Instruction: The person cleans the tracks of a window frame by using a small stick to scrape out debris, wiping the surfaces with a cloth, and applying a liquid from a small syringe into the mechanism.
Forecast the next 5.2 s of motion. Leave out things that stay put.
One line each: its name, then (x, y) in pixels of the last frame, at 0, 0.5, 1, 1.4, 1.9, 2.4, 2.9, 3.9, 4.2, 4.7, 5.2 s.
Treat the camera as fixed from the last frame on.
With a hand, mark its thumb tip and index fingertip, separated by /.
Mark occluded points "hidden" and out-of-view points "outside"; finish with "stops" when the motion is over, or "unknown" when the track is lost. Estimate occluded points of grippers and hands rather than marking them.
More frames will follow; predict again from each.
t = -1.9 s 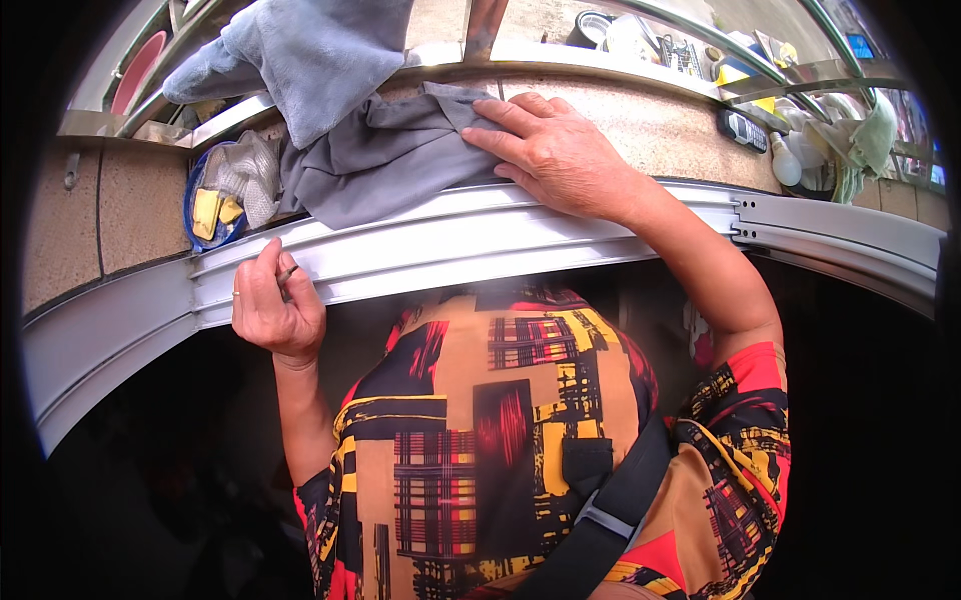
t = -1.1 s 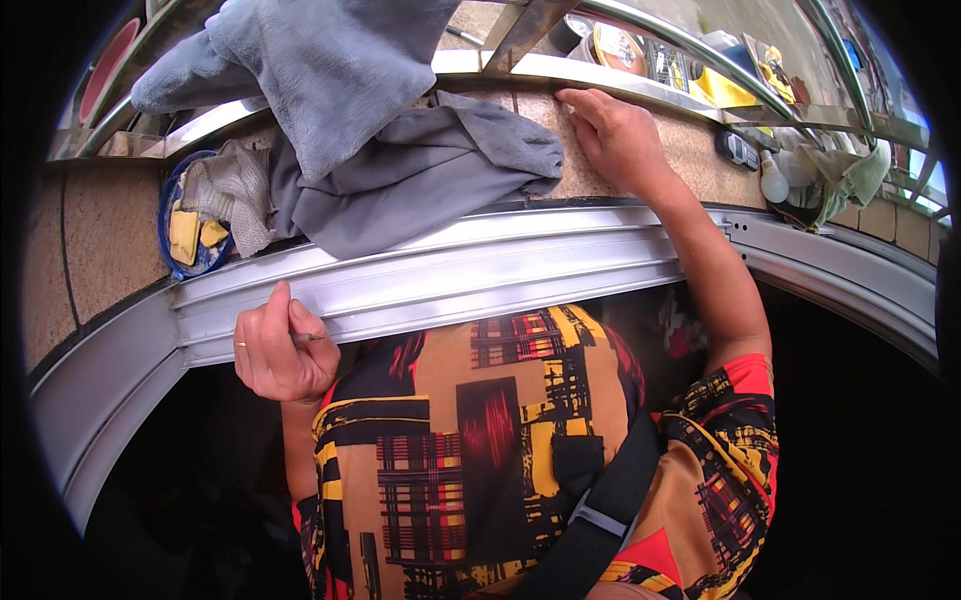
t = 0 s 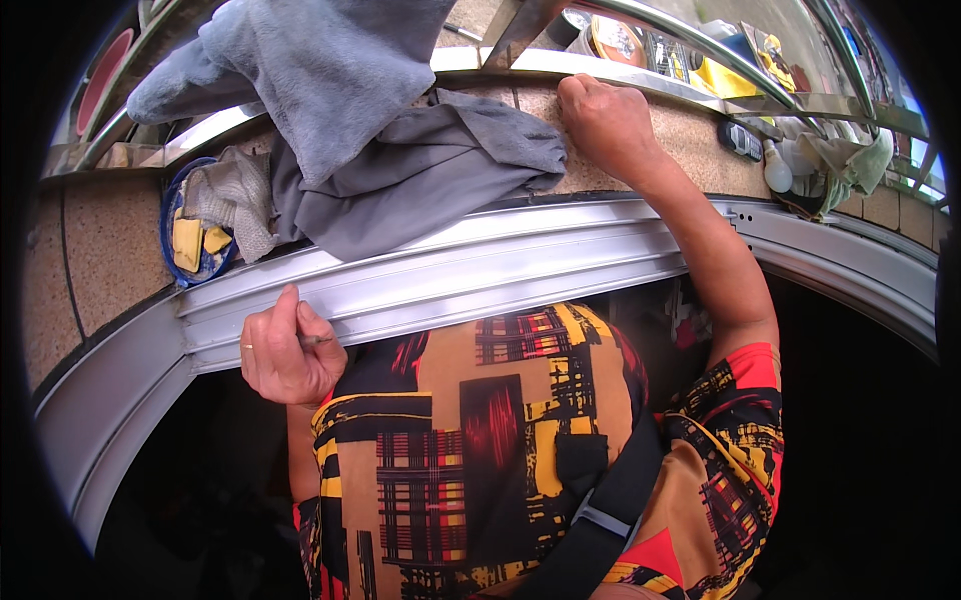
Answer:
dark grey cloth: (413, 171) (413, 171) (415, 172) (391, 181) (400, 188) stops
thin wooden stick: hidden hidden hidden hidden hidden hidden (505, 108) (607, 138) (607, 124) (589, 125) (656, 76)
clear syringe-like tool: (311, 342) (311, 342) (311, 341) (311, 340) (310, 344) (314, 351) (313, 357) (322, 361) stops
left hand: (294, 299)/(288, 282) (292, 300)/(286, 284) (295, 300)/(286, 281) (296, 298)/(286, 281) (294, 303)/(284, 286) (296, 309)/(289, 292) (292, 314)/(283, 294) (302, 319)/(295, 297) stops
right hand: (569, 99)/(570, 98) (613, 49)/(619, 38) (537, 108)/(525, 98) (478, 162)/(442, 143) (470, 117)/(455, 95) (448, 114)/(455, 99) (473, 125)/(478, 118) (543, 123)/(544, 117) (559, 135)/(558, 126) (656, 130)/(657, 123) (696, 116)/(699, 117)

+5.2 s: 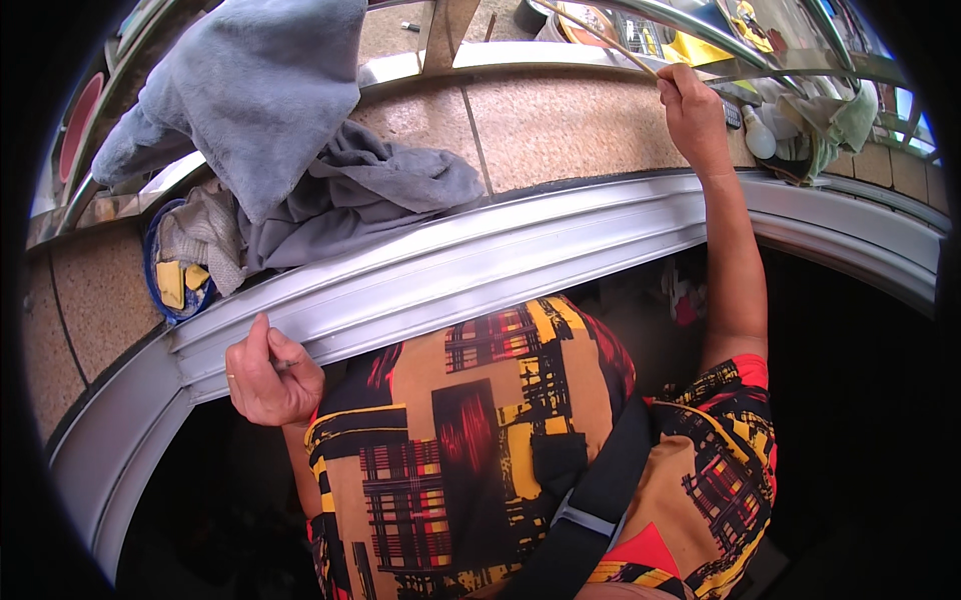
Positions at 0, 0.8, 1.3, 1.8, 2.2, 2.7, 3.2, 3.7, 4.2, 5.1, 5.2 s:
thin wooden stick: (608, 40) (558, 105) (620, 96) (656, 110) (635, 96) (671, 111) (616, 104) (546, 98) (549, 105) (519, 125) (506, 124)
right hand: (656, 76)/(661, 77) (636, 129)/(635, 119) (681, 132)/(678, 130) (697, 142)/(696, 148) (679, 122)/(678, 128) (709, 142)/(707, 149) (657, 132)/(656, 133) (615, 128)/(613, 123) (628, 144)/(620, 139) (595, 165)/(589, 156) (577, 162)/(571, 153)

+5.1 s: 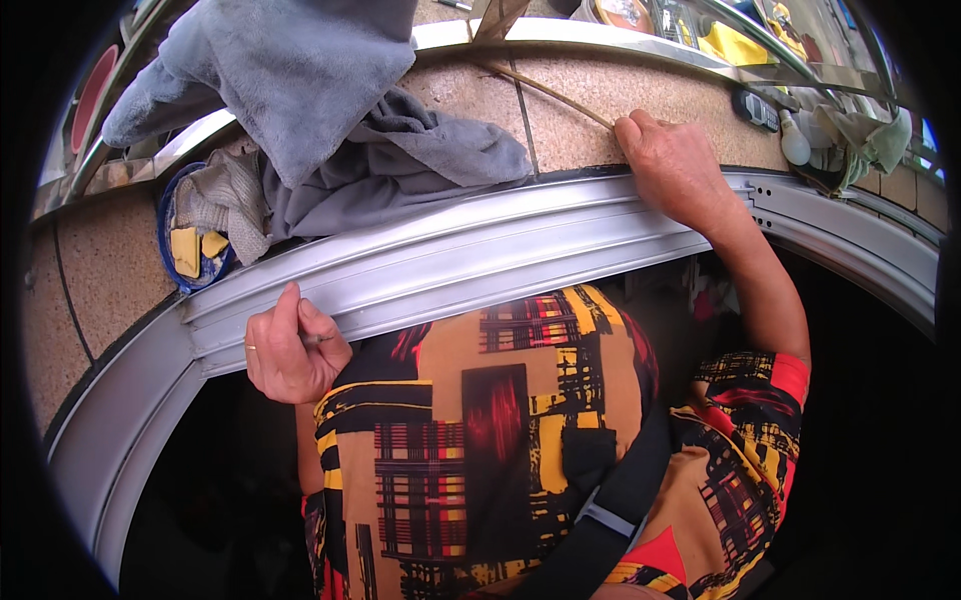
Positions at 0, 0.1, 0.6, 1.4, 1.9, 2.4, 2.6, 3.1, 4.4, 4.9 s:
dark grey cloth: (393, 165) (393, 165) (393, 165) (393, 165) (393, 165) (393, 165) (393, 165) (393, 165) (393, 165) (361, 128)
thin wooden stick: (563, 99) (550, 96) (538, 117) (530, 111) (569, 78) (618, 54) (660, 37) (660, 38) (657, 35) (652, 28)
clear syringe-like tool: (314, 340) (312, 339) (318, 336) (314, 340) (310, 337) (309, 338) (309, 336) (312, 343) (361, 219) (391, 200)
left hand: (293, 298)/(289, 277) (292, 299)/(288, 279) (295, 290)/(288, 277) (293, 295)/(287, 282) (288, 290)/(282, 275) (289, 290)/(283, 275) (289, 292)/(284, 276) (287, 298)/(282, 282) (370, 227)/(385, 172) (328, 156)/(348, 106)
right hand: (639, 146)/(633, 136) (621, 142)/(615, 132) (630, 144)/(630, 136) (630, 128)/(630, 123) (654, 117)/(652, 111) (703, 104)/(704, 105) (707, 82)/(710, 88) (691, 72)/(695, 82) (707, 92)/(704, 85) (695, 75)/(691, 69)

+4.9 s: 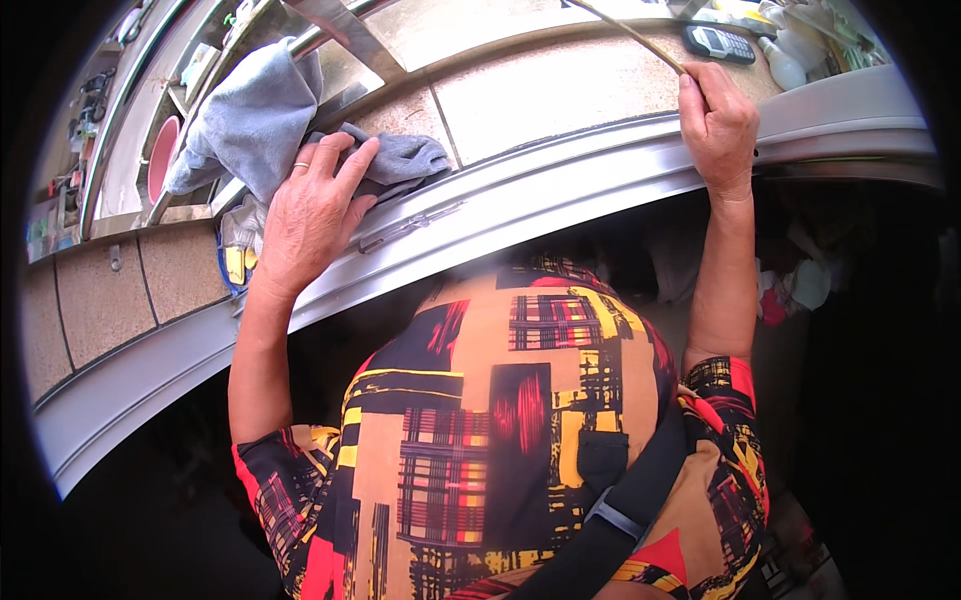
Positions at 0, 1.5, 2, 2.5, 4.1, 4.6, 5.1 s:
dark grey cloth: (387, 162) (408, 177) (457, 151) (522, 182) (375, 138) (355, 148) (322, 148)
thin wooden stick: (638, 36) (647, 50) (642, 43) (608, 74) (611, 18) stops
left hand: (360, 189)/(372, 144) (390, 176)/(406, 146) (459, 122)/(469, 104) (652, 191)/(672, 167) (381, 223)/(369, 182) (326, 276)/(303, 253) (314, 274)/(293, 258)
right hand: (687, 76)/(682, 70) (714, 115)/(710, 106) (711, 110)/(707, 100) (688, 156)/(687, 142) (467, 115)/(420, 98) (413, 86)/(377, 77) (387, 92)/(349, 92)

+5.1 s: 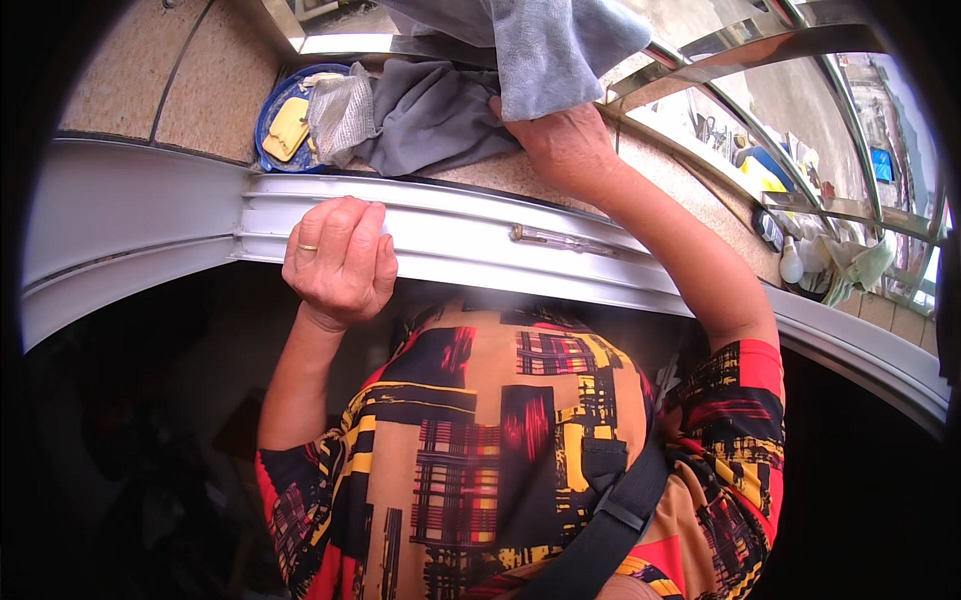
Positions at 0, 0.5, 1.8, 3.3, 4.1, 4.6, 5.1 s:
dark grey cloth: (435, 120) (433, 122) (436, 100) (483, 118) (511, 137) (443, 96) (488, 105)
left hand: (384, 229)/(374, 201) (401, 243)/(389, 213) (394, 209)/(382, 200) (389, 231)/(383, 205) (394, 225)/(383, 204) (403, 220)/(388, 199) (401, 207)/(389, 193)
right hand: (528, 123)/(501, 97) (488, 104)/(485, 95) (541, 117)/(533, 105) (604, 139)/(591, 117) (617, 182)/(612, 169) (465, 99)/(463, 80) (562, 121)/(545, 93)

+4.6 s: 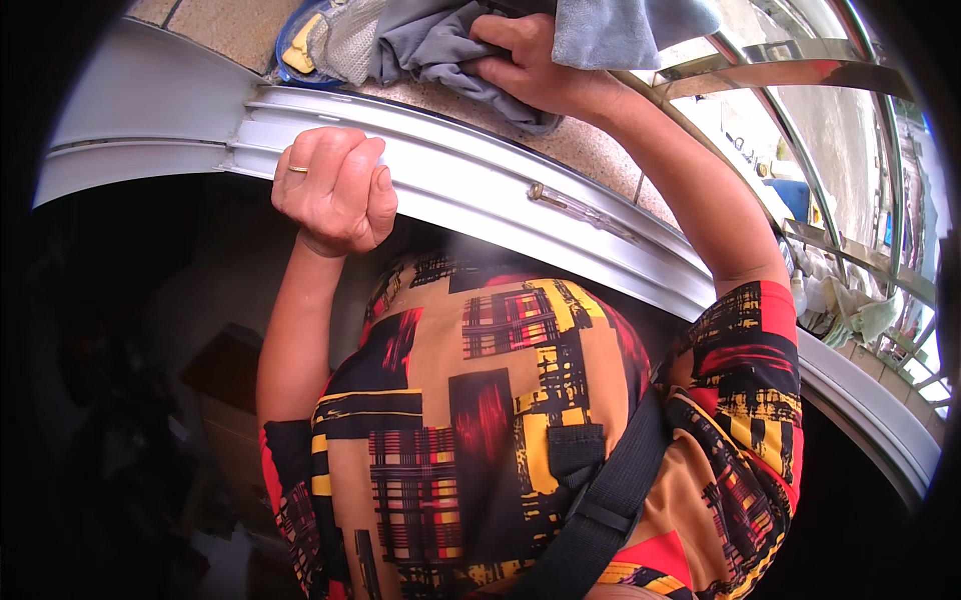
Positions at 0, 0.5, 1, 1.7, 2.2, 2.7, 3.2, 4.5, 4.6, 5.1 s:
dark grey cloth: (458, 60) (500, 74) (549, 73) (535, 87) (596, 98) (563, 115) (564, 86) (546, 95) (538, 90) (504, 81)
light blue fluffy towel: (619, 27) (619, 27) (619, 27) (619, 27) (619, 27) (619, 27) outside hidden hidden hidden
left hand: (386, 161)/(377, 140) (388, 151)/(379, 136) (399, 137)/(384, 124) (391, 147)/(378, 139) (404, 144)/(388, 135) (405, 159)/(388, 146) (404, 163)/(388, 148) (392, 160)/(384, 139) (386, 167)/(381, 140) (389, 219)/(383, 183)
right hand: (479, 66)/(481, 48) (573, 100)/(560, 71) (541, 48)/(542, 49) (522, 146)/(530, 127) (591, 43)/(594, 33) (546, 82)/(513, 51) (573, 31)/outside (594, 188)/(594, 180) (571, 180)/(575, 170) (497, 169)/(506, 159)

